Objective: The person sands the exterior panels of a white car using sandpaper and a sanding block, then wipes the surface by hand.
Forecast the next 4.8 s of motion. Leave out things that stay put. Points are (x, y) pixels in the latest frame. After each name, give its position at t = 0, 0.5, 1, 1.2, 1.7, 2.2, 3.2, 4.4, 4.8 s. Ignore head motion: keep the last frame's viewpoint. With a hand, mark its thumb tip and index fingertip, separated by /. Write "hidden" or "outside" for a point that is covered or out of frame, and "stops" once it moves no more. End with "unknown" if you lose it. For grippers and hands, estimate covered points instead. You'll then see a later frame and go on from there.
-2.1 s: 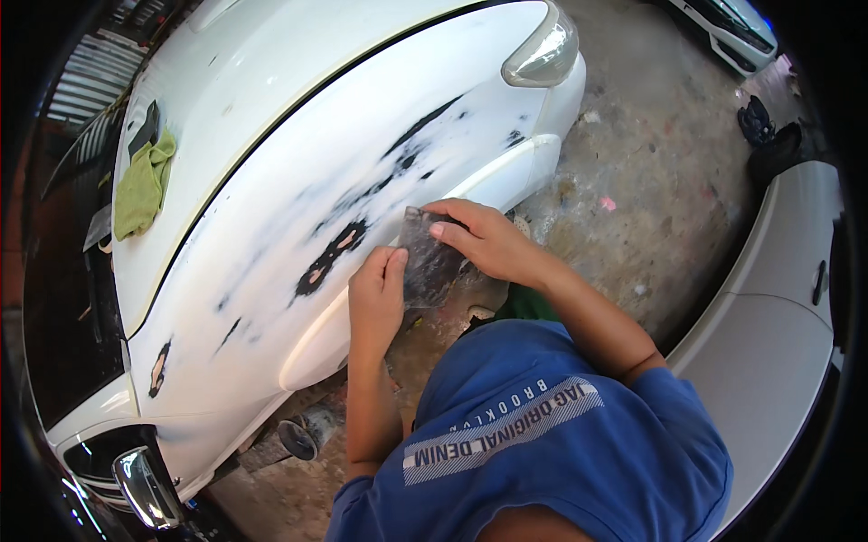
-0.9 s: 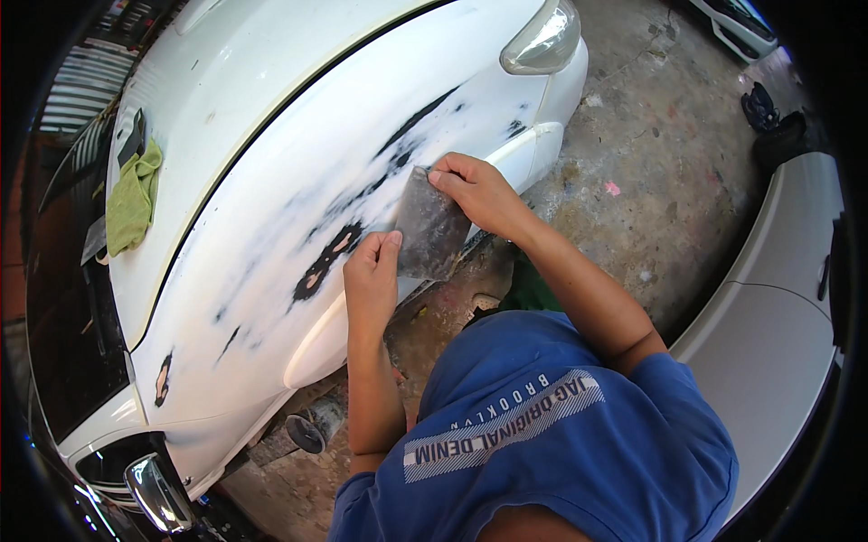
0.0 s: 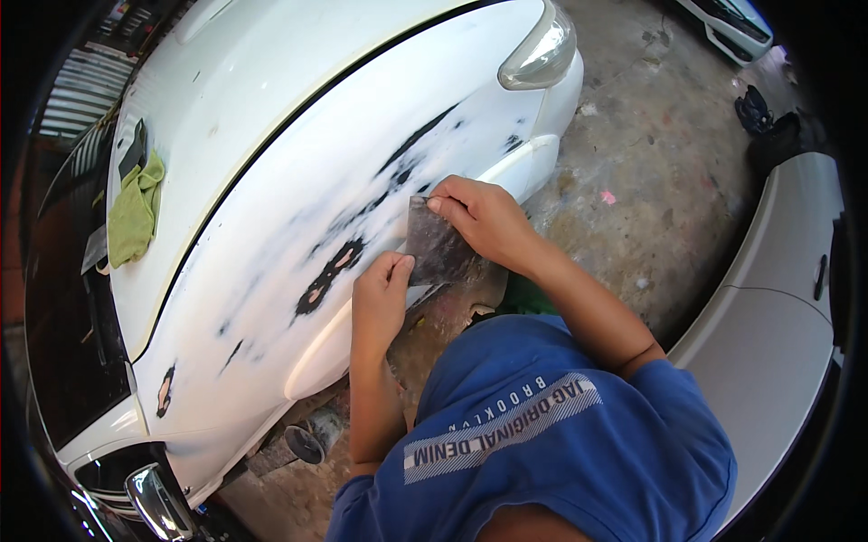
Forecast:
thin grey square sheet (scraper or sandpaper): (442, 245) (389, 279) (409, 273) (432, 255) (444, 241) (445, 240) (404, 284) (415, 288) (417, 282)
left hand: (407, 258)/(406, 268) (351, 301)/(352, 309) (373, 292)/(373, 303) (398, 268)/(397, 280) (410, 251)/(417, 264) (409, 250)/(417, 261) (363, 303)/(365, 311) (375, 308)/(378, 315) (377, 300)/(379, 307)
right hand: (435, 202)/(438, 200) (440, 212)/(425, 188) (445, 209)/(432, 198) (433, 205)/(430, 210) (434, 188)/(435, 193) (432, 187)/(434, 191) (439, 216)/(423, 183) (440, 210)/(430, 182) (452, 201)/(449, 152)

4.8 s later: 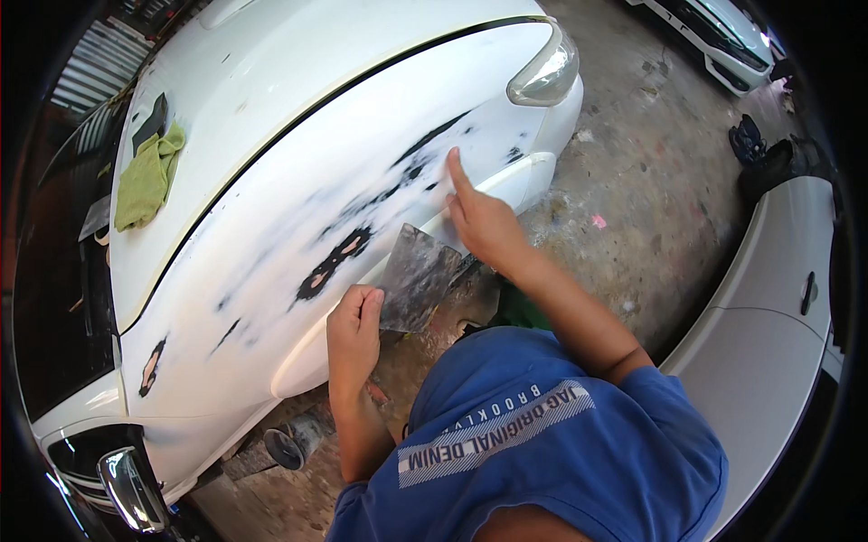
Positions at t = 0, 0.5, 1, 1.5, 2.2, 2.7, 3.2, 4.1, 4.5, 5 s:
thin grey square sheet (scraper or sandpaper): (416, 278) (404, 280) (371, 310) (383, 307) (370, 307) (375, 306) (358, 336) (385, 345) (366, 374) (357, 412)
left hand: (377, 292)/(377, 300) (363, 296)/(365, 305) (332, 327)/(339, 336) (343, 320)/(345, 330) (323, 326)/(326, 334) (332, 325)/(338, 333) (314, 360)/(324, 365) (354, 365)/(356, 370) (339, 394)/(341, 396) (338, 437)/(343, 439)
right hand: (454, 204)/(454, 158) (446, 210)/(424, 172) (423, 201)/(417, 144) (432, 208)/(421, 149) (413, 242)/(369, 193) (423, 258)/(387, 208) (372, 277)/(352, 216) (467, 256)/(442, 210) (392, 304)/(357, 273) (378, 368)/(352, 361)

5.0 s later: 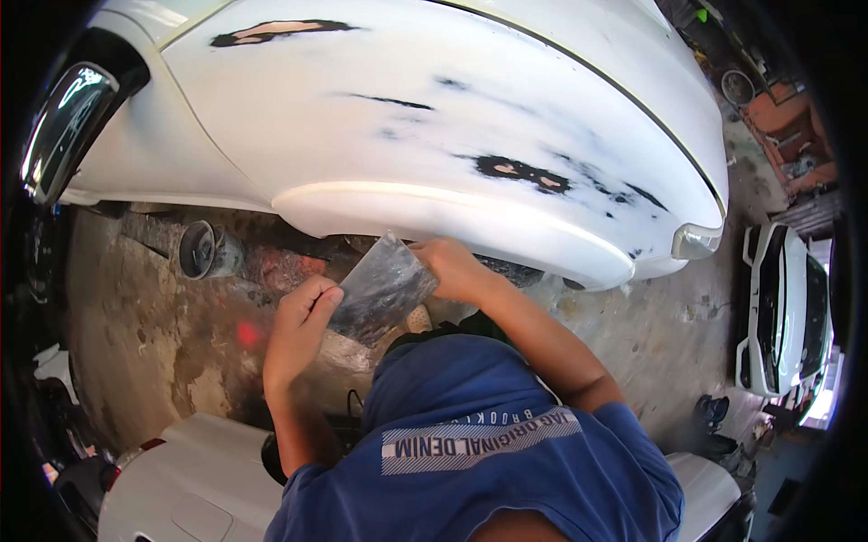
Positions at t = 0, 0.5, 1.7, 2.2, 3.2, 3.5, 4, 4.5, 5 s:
thin grey square sheet (scraper or sandpaper): (381, 290) (432, 324) (473, 300) (453, 169) (615, 356) (606, 357) (586, 330) (529, 330) (491, 322)
left hand: (337, 293)/(335, 300) (399, 322)/(396, 330) (430, 305)/(426, 305) (431, 288)/(426, 262) (567, 282)/(584, 252) (505, 255)/(525, 220) (425, 353)/(420, 352) (494, 333)/(496, 326) (477, 331)/(478, 324)
right hand: (416, 274)/(402, 245) (486, 326)/(486, 315) (520, 298)/(503, 294) (496, 180)/(516, 185) (636, 357)/(633, 356) (624, 356)/(621, 356) (605, 331)/(602, 326) (570, 317)/(561, 310) (615, 257)/(635, 246)

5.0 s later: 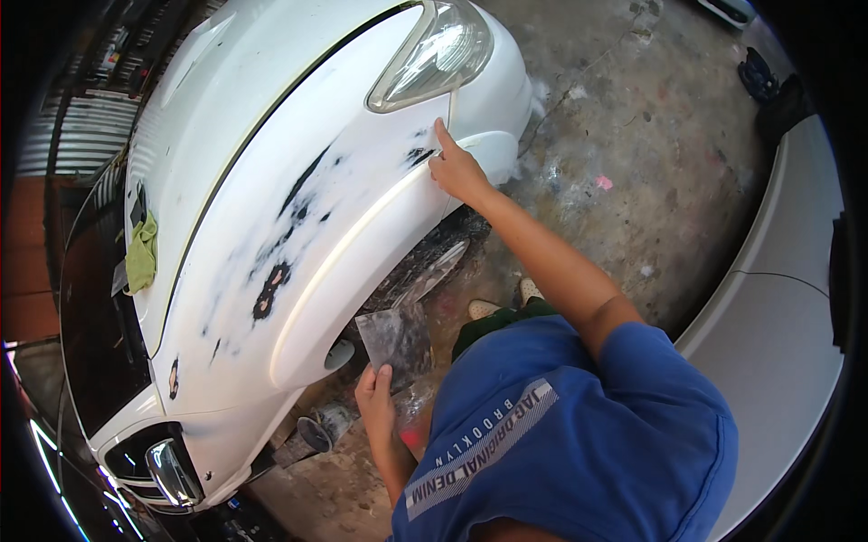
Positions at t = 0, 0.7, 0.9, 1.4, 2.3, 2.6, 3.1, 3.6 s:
thin grey square sheet (scraper or sandpaper): (395, 346) (402, 342) (401, 340) (402, 341) (409, 328) (410, 329) (421, 326) (442, 317)
left hand: (385, 366)/(390, 355) (390, 365)/(395, 355) (390, 363)/(396, 353) (391, 365)/(396, 356) (394, 351)/(400, 343) (397, 353)/(403, 347) (407, 351)/(411, 351) (430, 342)/(433, 347)
right hand: (433, 164)/(441, 124) (439, 178)/(439, 136) (443, 168)/(448, 128) (449, 171)/(449, 128) (430, 177)/(442, 155) (418, 188)/(433, 164) (464, 181)/(464, 147) (542, 297)/(549, 293)

